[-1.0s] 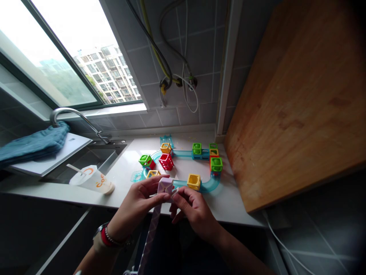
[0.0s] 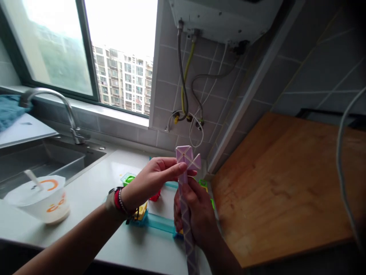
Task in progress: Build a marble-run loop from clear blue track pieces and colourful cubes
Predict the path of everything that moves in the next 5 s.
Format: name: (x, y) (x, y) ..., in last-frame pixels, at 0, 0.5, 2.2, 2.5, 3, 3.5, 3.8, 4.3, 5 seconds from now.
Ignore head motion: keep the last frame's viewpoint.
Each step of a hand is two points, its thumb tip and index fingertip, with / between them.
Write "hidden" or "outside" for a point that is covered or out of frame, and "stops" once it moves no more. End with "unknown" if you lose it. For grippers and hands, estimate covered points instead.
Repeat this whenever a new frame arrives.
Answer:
lilac snake twist puzzle: (183, 182) (194, 190) (193, 157) (191, 162) (195, 157) (192, 157) (188, 159) (193, 157) (187, 159)
left hand: (190, 167)/(195, 175) (193, 177)/(197, 183) unknown
right hand: (183, 184)/(174, 187) (197, 180)/(182, 193) (187, 157)/(187, 158) (187, 168)/(187, 161) (187, 164)/(193, 170) (185, 159)/(188, 168) (195, 158)/(195, 155) (188, 159)/(191, 166) (192, 156)/(194, 154)

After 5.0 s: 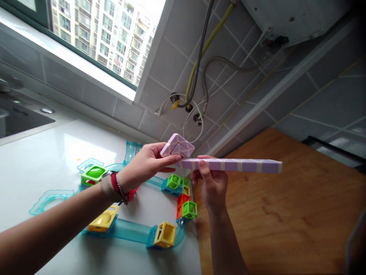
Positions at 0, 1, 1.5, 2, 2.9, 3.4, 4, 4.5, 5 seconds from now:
lilac snake twist puzzle: (191, 163) (190, 167) (196, 166) (198, 169) (193, 167) (186, 165) (191, 164) (190, 162) (193, 165)
left hand: (184, 157)/(184, 151) (187, 165)/(185, 154) (187, 168)/(182, 156) (187, 166)/(185, 159) (186, 164)/(185, 159) (184, 159)/(182, 156) (188, 159)/(192, 157) (186, 159)/(192, 156) (189, 163)/(193, 157)
right hand: (200, 162)/(198, 158) (193, 178)/(193, 166) (190, 166)/(190, 171) (195, 175)/(191, 167) (193, 173)/(196, 162) (185, 178)/(184, 167) (192, 183)/(190, 175) (192, 181)/(191, 172) (195, 180)/(205, 168)

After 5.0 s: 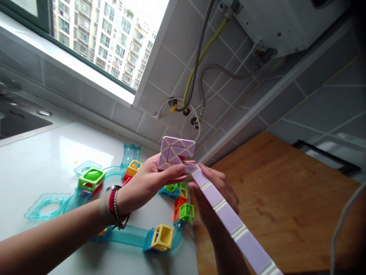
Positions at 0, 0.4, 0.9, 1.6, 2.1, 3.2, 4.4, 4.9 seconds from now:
lilac snake twist puzzle: (190, 167) (183, 167) (182, 160) (181, 163) (180, 165) (186, 162) (185, 162) (181, 165)
left hand: (186, 166)/(190, 160) (181, 160)/(188, 166) (188, 172)/(191, 168) (182, 166)/(163, 188) (184, 174)/(181, 191) (182, 173)/(187, 156) (182, 167)/(185, 161) (182, 167)/(180, 166)
right hand: (192, 182)/(201, 170) (186, 186)/(182, 179) (194, 174)/(193, 169) (195, 179)/(189, 167) (194, 181)/(193, 167) (188, 175)/(187, 171) (187, 168)/(184, 170) (181, 176)/(179, 176)

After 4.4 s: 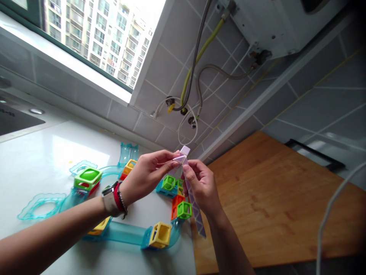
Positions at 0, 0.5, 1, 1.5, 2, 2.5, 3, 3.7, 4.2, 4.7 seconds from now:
lilac snake twist puzzle: (183, 160) (179, 164) (177, 160) (174, 158) (176, 148) (174, 148) (174, 149) (185, 159) (183, 156) (184, 154)
left hand: (180, 165)/(183, 159) (180, 166)/(178, 165) (178, 162)/(173, 162) (173, 152)/(169, 151) (173, 153)/(175, 150) (176, 158)/(181, 152) (177, 161)/(180, 150) (181, 169)/(183, 151) (178, 167)/(177, 150) (182, 174)/(178, 148)
right hand: (185, 167)/(182, 169) (179, 175)/(177, 175) (179, 168)/(179, 166) (179, 160)/(172, 173) (174, 165)/(174, 157) (173, 173)/(173, 166) (175, 171)/(174, 171) (183, 164)/(175, 175) (191, 176)/(190, 171) (194, 168)/(191, 172)

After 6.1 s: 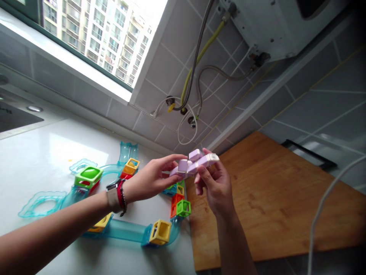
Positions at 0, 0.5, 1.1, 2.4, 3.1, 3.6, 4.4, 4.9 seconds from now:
lilac snake twist puzzle: (192, 164) (190, 163) (187, 163) (170, 159) (172, 171) (169, 182) (158, 190) (172, 175)
left hand: (184, 178)/(190, 161) (182, 176)/(186, 157) (179, 173)/(183, 153) (177, 168)/(182, 142) (179, 176)/(187, 152) (180, 172)/(187, 155) (178, 176)/(181, 175) (177, 169)/(180, 161)
right hand: (201, 166)/(202, 154) (198, 165)/(200, 161) (183, 174)/(197, 171) (184, 171)/(181, 173) (182, 182)/(179, 178) (183, 187)/(177, 183) (173, 188)/(169, 180) (186, 166)/(184, 158)

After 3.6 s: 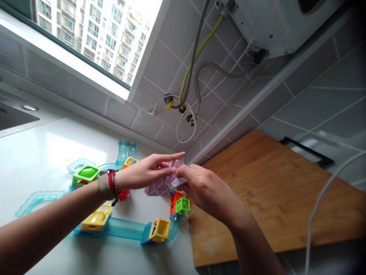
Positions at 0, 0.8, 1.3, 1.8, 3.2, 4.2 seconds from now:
lilac snake twist puzzle: (168, 180) (157, 188) (171, 173) (165, 196) (175, 163) (178, 170)
left hand: (178, 170)/(186, 154) (176, 175)/(179, 173) (176, 168)/(178, 159) (171, 191)/(175, 185) (178, 170)/(185, 149) (180, 173)/(185, 166)
right hand: (182, 185)/(175, 181) (172, 186)/(167, 178) (184, 164)/(182, 157) (178, 178)/(175, 168) (188, 172)/(186, 172) (180, 185)/(185, 192)

